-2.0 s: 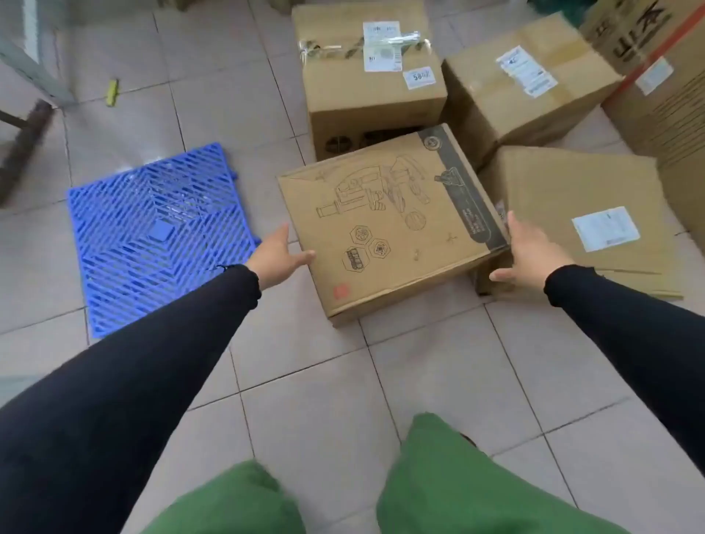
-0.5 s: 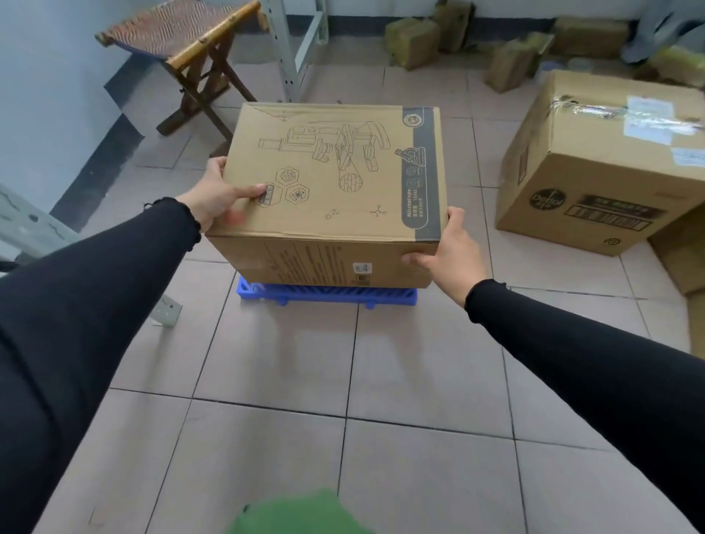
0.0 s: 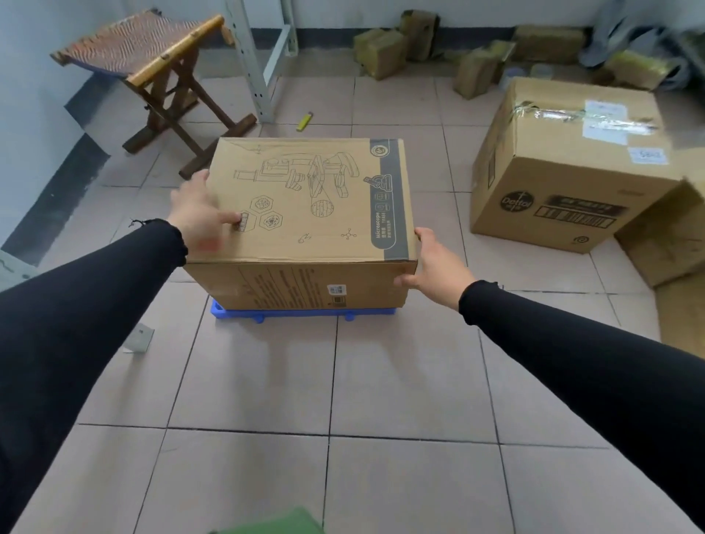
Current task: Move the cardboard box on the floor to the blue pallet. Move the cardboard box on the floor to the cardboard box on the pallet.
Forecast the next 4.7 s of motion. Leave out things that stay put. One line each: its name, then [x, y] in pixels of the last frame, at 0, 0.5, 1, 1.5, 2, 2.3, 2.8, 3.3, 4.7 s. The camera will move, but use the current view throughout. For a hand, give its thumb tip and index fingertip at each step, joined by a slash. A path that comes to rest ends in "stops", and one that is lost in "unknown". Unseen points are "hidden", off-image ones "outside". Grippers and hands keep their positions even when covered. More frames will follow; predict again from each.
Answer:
cardboard box with microscope drawing: [303, 224] [308, 279] stops
creased flat cardboard box with white label: [683, 314] [683, 314] [683, 314] outside outside outside [435, 31] [295, 135] [313, 202]
left hand: [241, 219]/[210, 175] [531, 223]/[540, 181] outside outside outside outside [327, 27]/outside [199, 114]/[177, 99] outside
right hand: [394, 280]/[413, 234] [663, 287]/[692, 231] outside outside outside outside [558, 144]/[634, 65] [389, 198]/[434, 141] outside

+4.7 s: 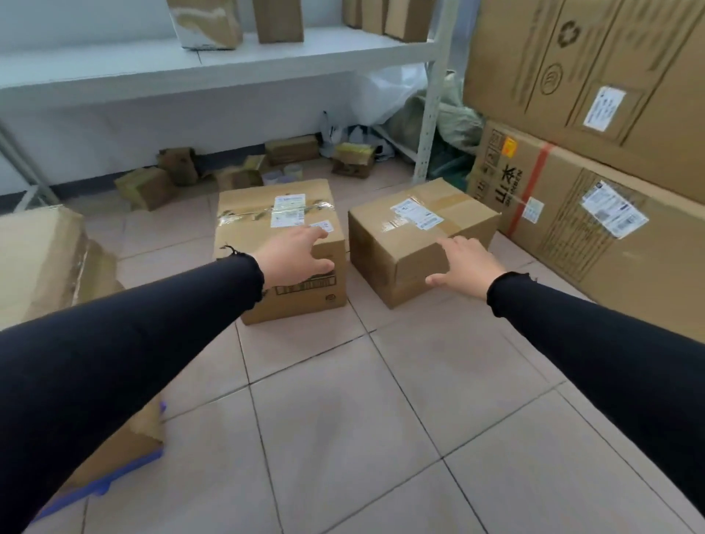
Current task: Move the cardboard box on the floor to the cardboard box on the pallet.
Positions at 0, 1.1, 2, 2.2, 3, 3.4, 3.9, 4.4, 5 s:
cardboard box with crossed brown tape: [422, 237] [423, 239] [381, 105] [244, 89] outside outside outside stops
left hand: [334, 260]/[327, 228] [394, 254]/[381, 249] [288, 94]/[284, 82] [21, 36]/[47, 41] outside outside outside [200, 186]/[189, 149] [248, 258]/[227, 249]
right hand: [425, 276]/[441, 241] [499, 231]/[506, 210] [485, 143]/[510, 110] [355, 134]/[374, 69] outside outside [81, 193]/[80, 123] [335, 207]/[343, 160] [337, 277]/[346, 243]

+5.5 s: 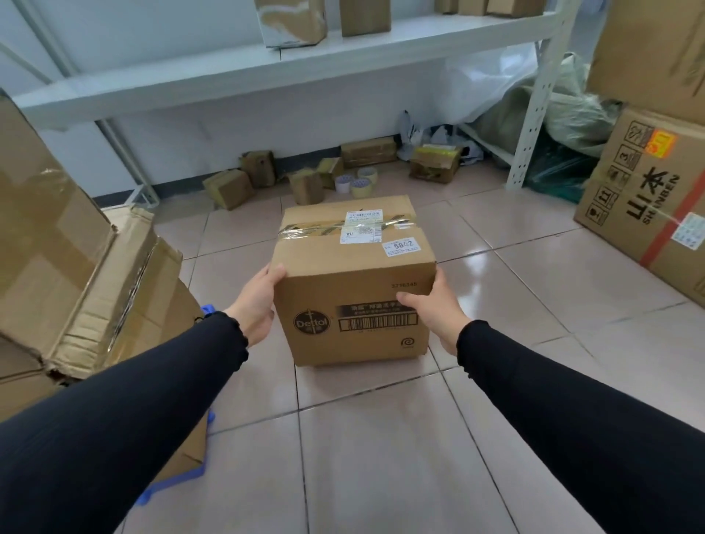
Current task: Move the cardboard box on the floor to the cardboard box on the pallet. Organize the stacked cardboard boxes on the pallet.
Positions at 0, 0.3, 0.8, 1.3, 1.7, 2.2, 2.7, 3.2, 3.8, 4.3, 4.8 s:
cardboard box with crossed brown tape: [46, 242] [46, 242] [46, 242] [46, 242] [46, 242] [5, 305] outside outside outside outside outside
Dettol cardboard box: [352, 281] [353, 257] outside outside outside outside stops
left hand: [285, 270]/[294, 266] [255, 221]/[266, 230] unknown
right hand: [398, 294]/[421, 269] [403, 249]/[432, 227] unknown

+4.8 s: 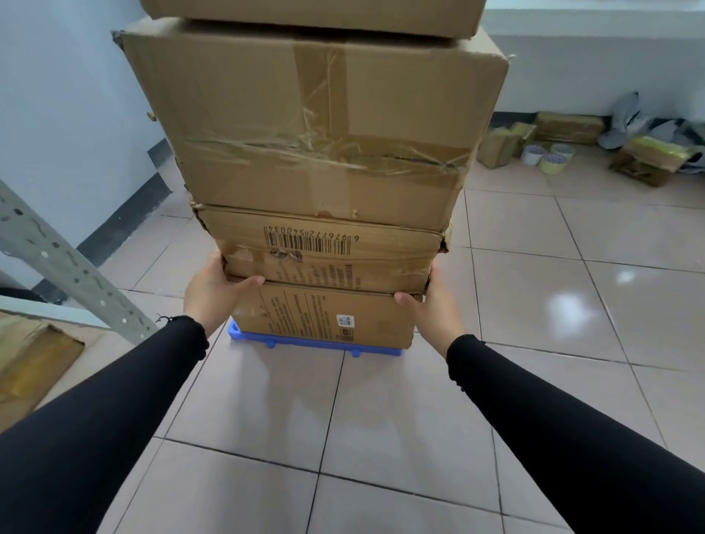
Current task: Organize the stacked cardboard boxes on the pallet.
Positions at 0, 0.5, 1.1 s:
left hand: [260, 277]/[244, 255] [261, 277]/[242, 259] [287, 319]/[272, 282]
right hand: [398, 291]/[412, 261] [399, 292]/[414, 267] [422, 304]/[432, 265]

